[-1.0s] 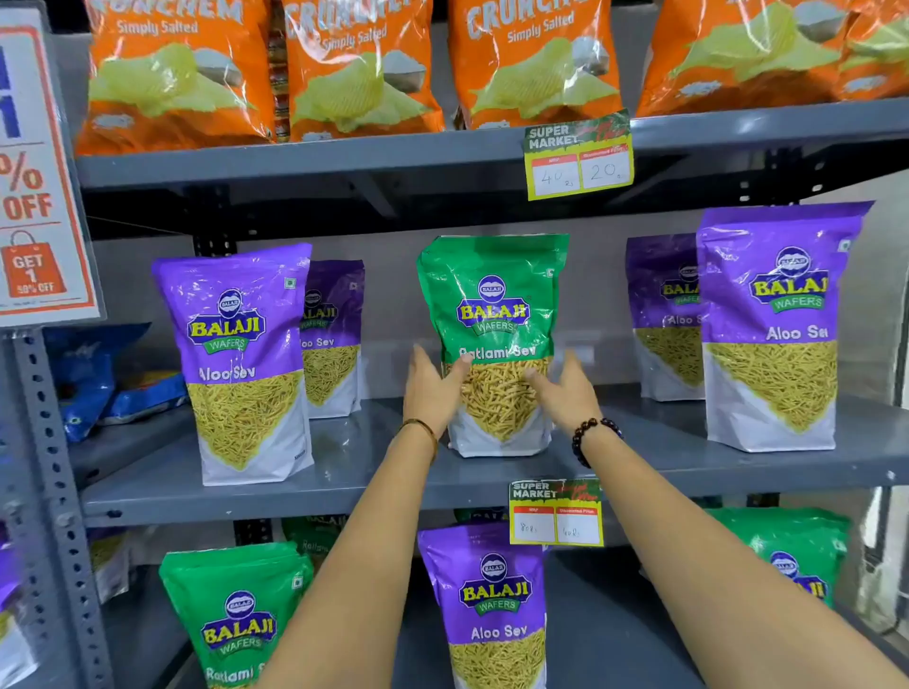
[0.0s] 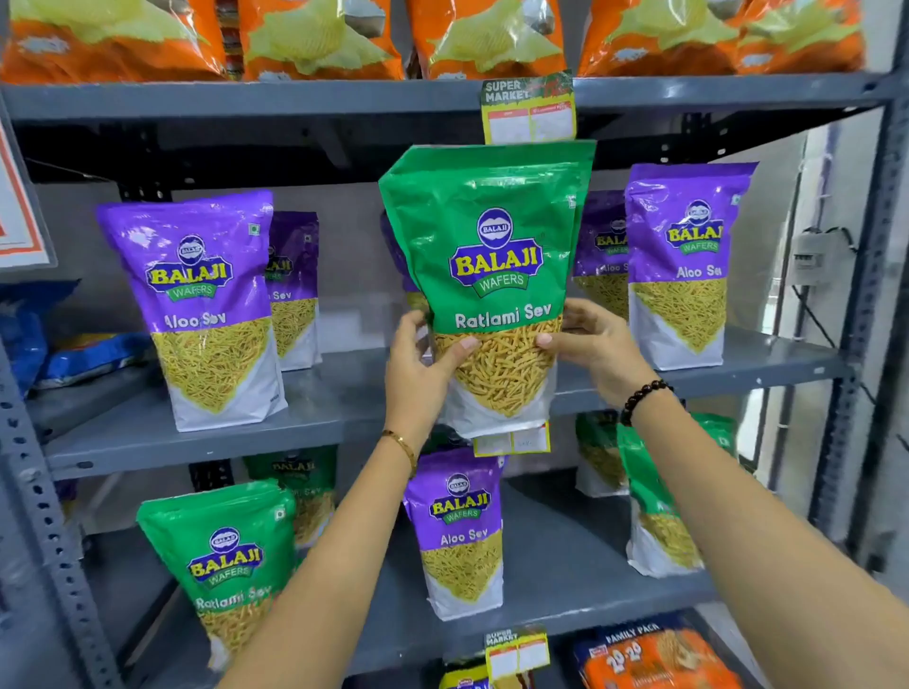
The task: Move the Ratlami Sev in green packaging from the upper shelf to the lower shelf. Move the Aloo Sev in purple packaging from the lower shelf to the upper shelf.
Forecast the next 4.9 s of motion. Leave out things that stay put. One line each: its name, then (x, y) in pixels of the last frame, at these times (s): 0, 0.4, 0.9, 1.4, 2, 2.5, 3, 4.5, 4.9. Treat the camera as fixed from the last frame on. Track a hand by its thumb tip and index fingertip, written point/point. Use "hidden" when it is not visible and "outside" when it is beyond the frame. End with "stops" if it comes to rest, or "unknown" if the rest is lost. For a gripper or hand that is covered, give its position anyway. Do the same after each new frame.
green Ratlami Sev packet: (494, 288) (562, 452) (567, 513) (565, 502) (560, 512) stops
purple Aloo Sev packet: (457, 531) (457, 531) (457, 531) (457, 531) (457, 531) (456, 520) (442, 536) (445, 301) (452, 298)
left hand: (480, 338)/(450, 309) (555, 502)/(509, 452) (563, 558)/(537, 527) (549, 545)/(525, 515) (474, 609)/(450, 594) (451, 575)/(427, 557) (429, 597)/(413, 586) (419, 348)/(407, 340) (436, 363)/(421, 351)
right hand: (535, 344)/(539, 310) (611, 499)/(615, 462) (599, 549)/(608, 521) (596, 541)/(605, 516) (524, 594)/(539, 581) (480, 571)/(489, 536) (464, 591)/(477, 561) (487, 341)/(488, 318) (485, 343)/(485, 337)

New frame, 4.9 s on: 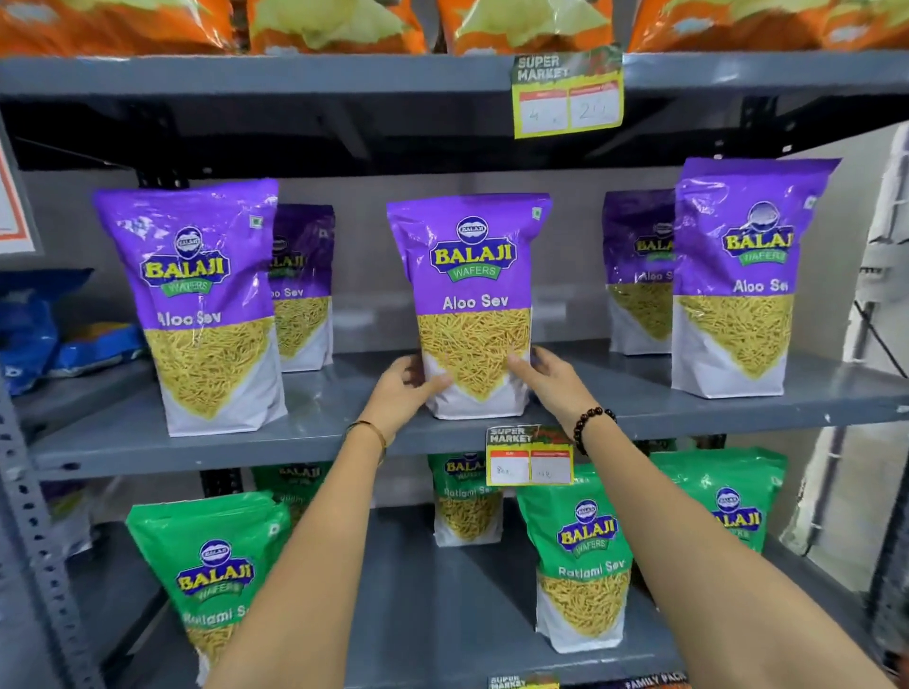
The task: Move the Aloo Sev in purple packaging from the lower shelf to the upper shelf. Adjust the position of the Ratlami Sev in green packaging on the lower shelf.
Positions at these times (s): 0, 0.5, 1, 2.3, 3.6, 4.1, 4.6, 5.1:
green Ratlami Sev packet: (582, 557) (582, 557) (582, 557) (582, 557) (584, 548) (549, 546) (479, 553) (476, 557)
purple Aloo Sev packet: (472, 304) (468, 303) (469, 303) (470, 303) (484, 342) stops
left hand: (449, 378)/(434, 362) (460, 403)/(443, 372) (462, 402)/(444, 375) (460, 404)/(443, 376) (530, 593)/(507, 559) (534, 621)/(515, 583) (467, 633)/(448, 603) (465, 636)/(444, 618)
right hand: (505, 358)/(506, 350) (493, 398)/(499, 368) (502, 404)/(502, 373) (503, 405)/(506, 374) (614, 579)/(632, 553) (570, 610)/(580, 571) (510, 626)/(517, 595) (504, 638)/(514, 611)

